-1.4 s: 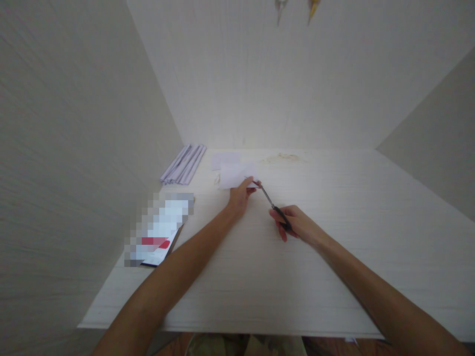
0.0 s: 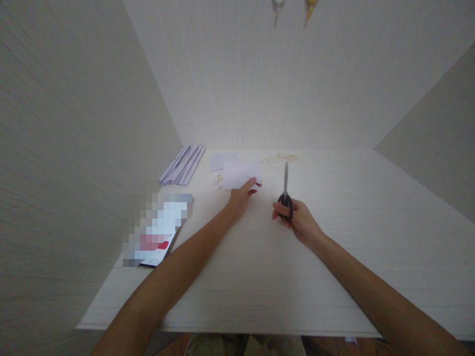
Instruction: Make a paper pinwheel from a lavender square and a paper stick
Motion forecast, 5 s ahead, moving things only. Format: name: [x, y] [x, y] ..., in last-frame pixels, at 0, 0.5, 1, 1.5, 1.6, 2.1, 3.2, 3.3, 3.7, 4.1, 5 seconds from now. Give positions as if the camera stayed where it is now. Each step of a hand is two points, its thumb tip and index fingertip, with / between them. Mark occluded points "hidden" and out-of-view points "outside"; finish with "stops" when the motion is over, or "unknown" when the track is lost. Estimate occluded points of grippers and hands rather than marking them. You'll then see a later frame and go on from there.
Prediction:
black-handled scissors: [285, 194] [296, 193] [319, 189] [305, 189] [297, 191] [298, 194] [301, 191] [301, 191] [288, 191] [274, 208] [274, 208]
lavender paper square with diagonal cuts: [240, 176] [267, 182] [272, 177] [266, 181] [264, 180] [264, 179] [267, 181] [267, 181] [246, 173] [238, 173] [240, 172]
left hand: [257, 179]/[257, 180] [270, 189]/[269, 185] [267, 189]/[267, 190] [274, 192]/[270, 182] [272, 189]/[267, 180] [272, 189]/[267, 180] [275, 193]/[271, 184] [275, 194]/[271, 185] [260, 181]/[259, 180] [251, 177]/[250, 177] [253, 178]/[252, 177]
right hand: [271, 204]/[278, 211] [272, 206]/[284, 205] [291, 191]/[301, 193] [281, 194]/[290, 198] [273, 200]/[284, 201] [271, 206]/[284, 202] [275, 200]/[285, 201] [275, 200]/[285, 201] [276, 197]/[278, 209] [267, 214]/[282, 228] [266, 213]/[282, 229]

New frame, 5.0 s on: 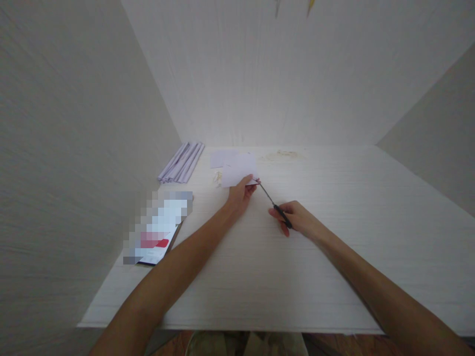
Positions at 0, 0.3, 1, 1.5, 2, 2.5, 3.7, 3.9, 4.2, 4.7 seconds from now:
black-handled scissors: [275, 206] [274, 206] [291, 190] [301, 189] [329, 188] [301, 188] stops
lavender paper square with diagonal cuts: [240, 169] [240, 169] [248, 169] [273, 175] [280, 172] [262, 174] [266, 175] stops
left hand: [253, 175]/[252, 175] [252, 175]/[252, 174] [261, 178]/[258, 177] [274, 190]/[269, 185] [272, 190]/[272, 190] [273, 188]/[267, 177] [274, 190]/[273, 184] [275, 191]/[273, 184] stops
right hand: [267, 211]/[283, 226] [268, 211]/[284, 228] [271, 203]/[280, 207] [275, 198]/[290, 200] [298, 186]/[306, 189] [276, 197]/[285, 197] stops

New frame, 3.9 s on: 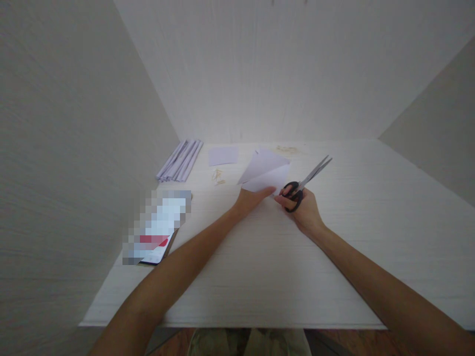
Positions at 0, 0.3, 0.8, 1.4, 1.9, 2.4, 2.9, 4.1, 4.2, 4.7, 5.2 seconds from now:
black-handled scissors: [301, 185] [301, 185] [301, 185] [301, 186] [295, 184] [273, 204] [273, 204] [283, 183] [286, 177] [274, 157] [265, 156]
lavender paper square with diagonal cuts: [266, 172] [268, 172] [268, 173] [268, 173] [247, 167] [238, 169] stops
left hand: [275, 187]/[273, 181] [276, 188]/[273, 178] [277, 189]/[274, 180] [277, 190]/[273, 177] [262, 177]/[261, 178] [253, 171]/[252, 171] [255, 172]/[253, 172] [255, 173]/[253, 173] stops
right hand: [275, 197]/[285, 194] [274, 197]/[285, 195] [275, 196]/[286, 195] [276, 196]/[286, 195] [279, 190]/[279, 197] [266, 211]/[282, 228] [265, 210]/[281, 228] [278, 194]/[276, 198] [282, 187]/[279, 191] [280, 162]/[282, 163] [271, 159]/[271, 158]

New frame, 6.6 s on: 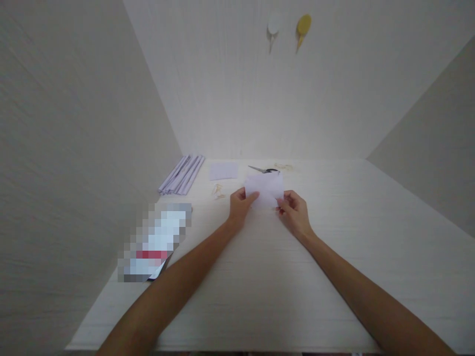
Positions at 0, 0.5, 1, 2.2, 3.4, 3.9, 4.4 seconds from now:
lavender paper square with diagonal cuts: [265, 190] [258, 193] [258, 194] [265, 201] stops
left hand: [259, 192]/[257, 191] [260, 192]/[256, 190] [258, 191]/[252, 188] [266, 199]/[262, 198] [266, 201]/[264, 201] [264, 198]/[264, 201] [264, 197]/[263, 201]
right hand: [278, 200]/[278, 199] [279, 196]/[278, 196] [280, 195]/[281, 199] [273, 204]/[274, 198] [272, 202]/[274, 204] stops

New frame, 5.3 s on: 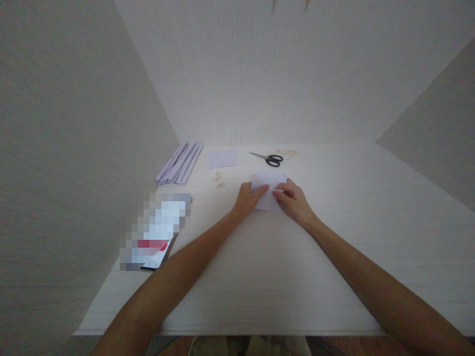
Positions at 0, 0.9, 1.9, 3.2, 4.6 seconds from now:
right hand: [273, 192]/[275, 198] [286, 181]/[291, 180] [293, 180]/[292, 181] [275, 188]/[274, 189] [275, 189]/[273, 190]

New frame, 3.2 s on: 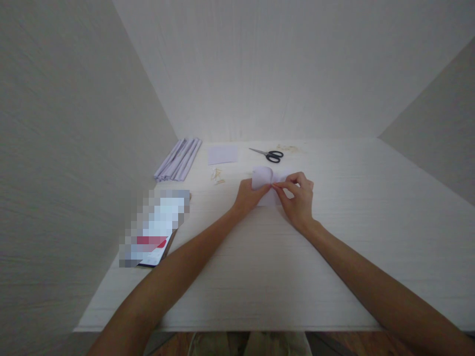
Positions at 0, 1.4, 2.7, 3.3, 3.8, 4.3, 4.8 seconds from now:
left hand: [272, 185]/[265, 192] [271, 184]/[267, 190] [272, 189]/[271, 190] [274, 188]/[269, 190] [276, 184]/[268, 171] [273, 184]/[271, 180] [274, 186]/[272, 182]
right hand: [275, 185]/[274, 186] [275, 186]/[272, 187] [276, 187]/[288, 162] [276, 186]/[294, 161] [279, 183]/[297, 163] [278, 184]/[295, 167] [285, 176]/[292, 164]

